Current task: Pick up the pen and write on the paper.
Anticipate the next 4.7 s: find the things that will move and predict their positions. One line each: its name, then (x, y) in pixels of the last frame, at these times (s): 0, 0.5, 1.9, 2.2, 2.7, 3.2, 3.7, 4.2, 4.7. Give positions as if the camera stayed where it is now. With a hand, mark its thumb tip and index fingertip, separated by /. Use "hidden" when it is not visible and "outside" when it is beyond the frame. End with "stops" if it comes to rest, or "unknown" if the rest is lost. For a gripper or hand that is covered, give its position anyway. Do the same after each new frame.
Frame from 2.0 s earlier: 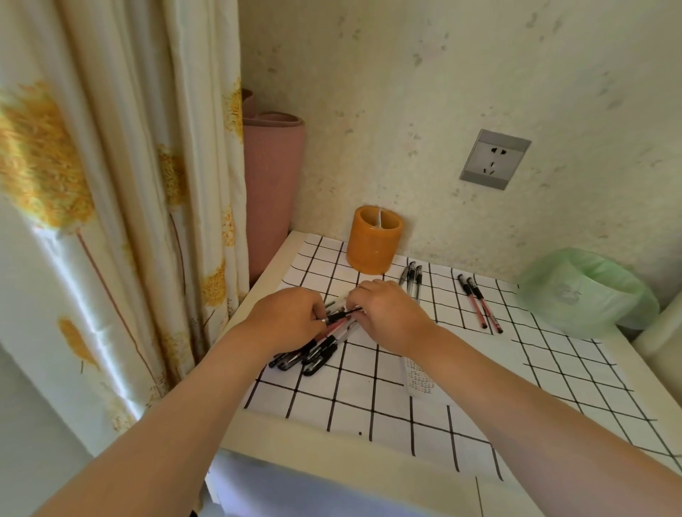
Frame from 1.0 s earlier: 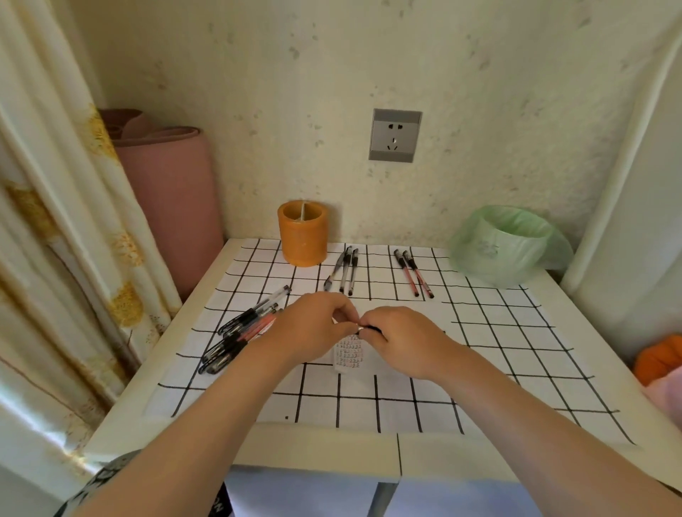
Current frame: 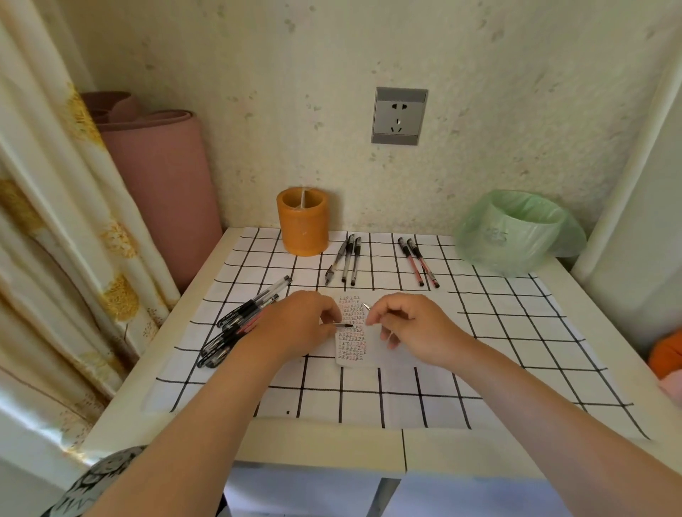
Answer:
clear gel pen with black grip: (382, 319) (388, 301) (409, 303) (413, 309) (409, 336) (408, 343) stops
clear pen cap with black clip: (343, 325) (343, 326) (360, 320) (355, 322) (349, 326) stops
left hand: (338, 324)/(342, 317) (351, 330)/(353, 299) (368, 320)/(371, 325) (362, 318)/(368, 308) (368, 341)/(364, 302) stops
right hand: (385, 315)/(367, 322) (373, 311)/(363, 318) (369, 305)/(381, 329) (381, 318)/(379, 319) (369, 352)/(379, 351) (370, 356)/(377, 355) stops

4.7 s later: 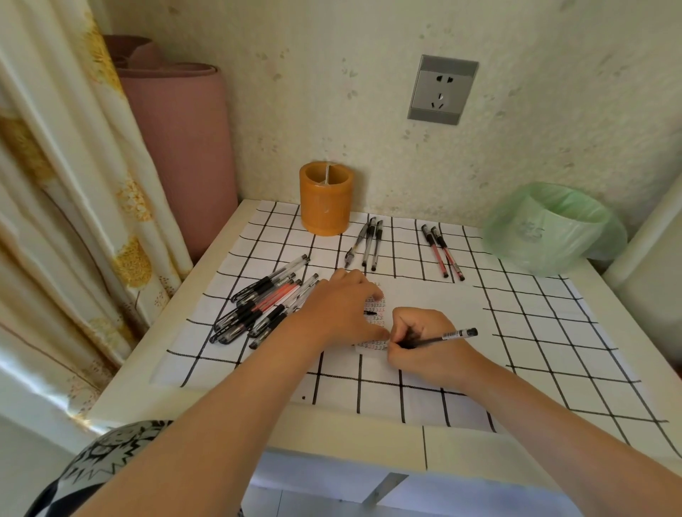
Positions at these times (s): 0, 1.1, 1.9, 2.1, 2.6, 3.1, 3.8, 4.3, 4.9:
clear gel pen with black grip: (435, 339) (407, 293) (409, 314) (406, 329) (384, 293) (389, 241) (386, 238) (387, 244) (387, 244)
clear gel pen with black grip: (282, 317) hidden hidden hidden hidden hidden hidden (262, 320) (324, 294)
clear pen cap with black clip: (370, 312) (369, 308) (377, 327) (388, 339) (363, 287) (375, 222) (387, 224) stops
clear pen cap with black clip: hidden hidden hidden hidden hidden hidden hidden (263, 338) (316, 299)
left hand: (391, 330)/(385, 288) (362, 303)/(369, 302) (388, 318)/(392, 324) (400, 335)/(398, 338) (360, 280)/(359, 290) (322, 285)/(321, 255) (300, 291)/(312, 264) (269, 318)/(271, 308) (308, 301)/(311, 300)
right hand: (392, 350)/(400, 347) (405, 295)/(401, 270) (384, 328)/(395, 319) (367, 353)/(414, 342) (388, 306)/(382, 290) (400, 261)/(397, 266) (382, 246)/(384, 259) (293, 316)/(284, 312) (335, 299)/(328, 289)

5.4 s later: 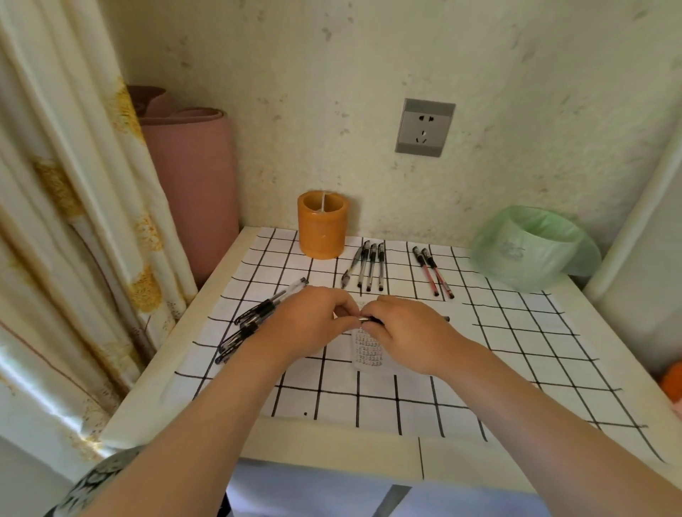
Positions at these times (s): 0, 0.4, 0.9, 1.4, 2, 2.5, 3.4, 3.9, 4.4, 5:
clear gel pen with black grip: (384, 321) (399, 328) (397, 342) (410, 316) (404, 354) (403, 358) (406, 356) (404, 358) (408, 346) (408, 359)
clear pen cap with black clip: (362, 319) (365, 326) (346, 340) stops
left hand: (360, 321)/(360, 319) (360, 326)/(359, 323) (330, 341)/(345, 328) (359, 351)/(361, 310) stops
right hand: (363, 320)/(360, 319) (362, 328)/(364, 315) (408, 325)/(378, 308) (390, 333)/(376, 334) (364, 364)/(374, 364) (364, 366)/(372, 366) (365, 367)/(375, 366) (364, 369)/(374, 369) (370, 362)/(372, 358) (367, 366)/(376, 366)

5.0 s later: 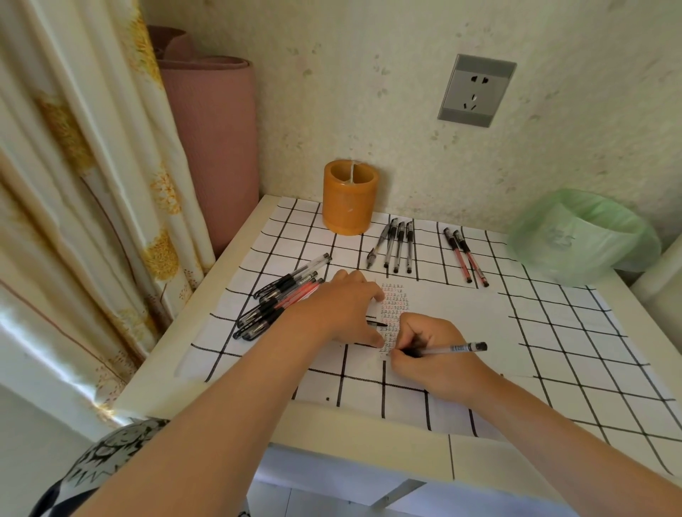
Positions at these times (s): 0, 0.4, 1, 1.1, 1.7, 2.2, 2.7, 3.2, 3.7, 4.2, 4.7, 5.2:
clear gel pen with black grip: (441, 350) (441, 349) (456, 312) (463, 305) (435, 306) (430, 322) (464, 337) (546, 356) (579, 325) (649, 196) (578, 204) (592, 207)
clear pen cap with black clip: (376, 324) (377, 324) (375, 323) (373, 320) (385, 316) (393, 325) (429, 347) (499, 349) (534, 308) (644, 157) (568, 204) hidden
left hand: (385, 339)/(386, 288) (385, 339)/(386, 289) (380, 328)/(382, 295) (376, 327)/(379, 310) (379, 305)/(381, 316) (391, 314)/(392, 326) (438, 345)/(433, 355) (518, 337)/(492, 364) (546, 290)/(532, 296) (510, 319)/(511, 285) (508, 318)/(507, 286) (466, 287)/(463, 269)
right hand: (394, 353)/(405, 355) (394, 354)/(404, 355) (411, 316)/(408, 310) (425, 306)/(412, 287) (421, 308)/(418, 283) (409, 321)/(397, 312) (405, 350)/(459, 353) (478, 352)/(510, 359) (536, 321)/(534, 321) (633, 181)/(623, 169) (577, 206)/(575, 199) (498, 219)/(487, 222)

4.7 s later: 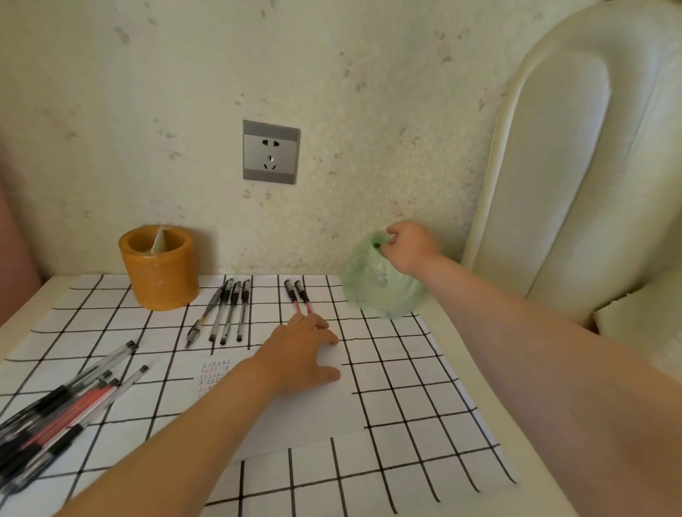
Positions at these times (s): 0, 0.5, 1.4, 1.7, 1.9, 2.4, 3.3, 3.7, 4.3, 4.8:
clear gel pen with black grip: (82, 425) (82, 425) (64, 446) (92, 418) (143, 403) (227, 394) (244, 391) (257, 396) (251, 427) (253, 435)
clear pen cap with black clip: (27, 475) (27, 475) (35, 468) (67, 435) (108, 419) (202, 398) (192, 409) (193, 419) stops
left hand: (341, 368)/(340, 332) (287, 350)/(286, 329) (40, 485)/(43, 445) (62, 440)/(64, 434) (102, 427)/(101, 425) (204, 407)/(200, 395) (191, 412)/(189, 393) (201, 444)/(213, 374) stops
right hand: (383, 247)/(384, 240) (306, 273)/(299, 277) (80, 435)/(72, 432) (103, 421)/(92, 410) (127, 412)/(124, 397) (208, 393)/(208, 399) (254, 386)/(226, 363) (223, 427)/(208, 425) (201, 456)/(213, 454) (205, 461)/(213, 458)

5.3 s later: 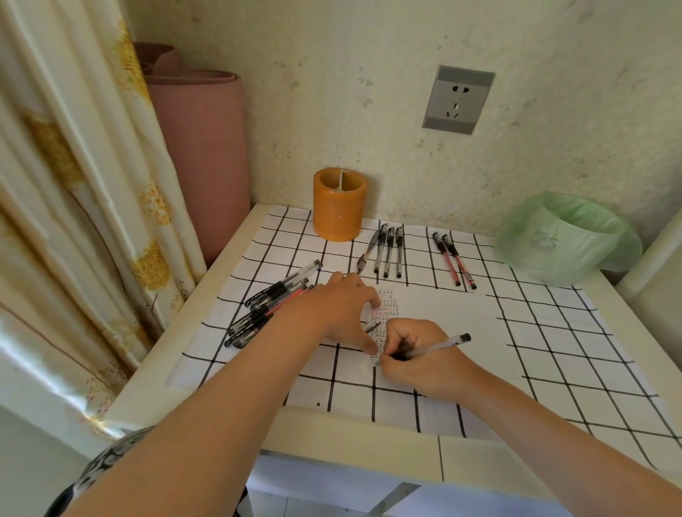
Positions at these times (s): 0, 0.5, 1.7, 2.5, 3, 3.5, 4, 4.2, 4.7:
clear gel pen with black grip: (426, 349) (445, 313) (422, 311) (429, 326) (493, 286) (612, 210) (596, 169) (550, 206) hidden
clear pen cap with black clip: (372, 327) (373, 325) (380, 313) (441, 293) (482, 279) (624, 169) (601, 138) (549, 199) hidden
left hand: (376, 349)/(381, 299) (370, 334)/(371, 300) (375, 315)/(377, 303) (424, 336)/(411, 341) (480, 268)/(479, 269) (533, 323)/(530, 299) (520, 332)/(525, 307) (520, 333)/(524, 306) (484, 295)/(486, 283)
right hand: (385, 361)/(395, 361) (404, 311)/(394, 303) (402, 315)/(398, 310) (381, 340)/(417, 335) (483, 289)/(480, 294) (611, 187)/(613, 182) (592, 160)/(589, 154) (558, 207)/(554, 211) (501, 215)/(489, 218)

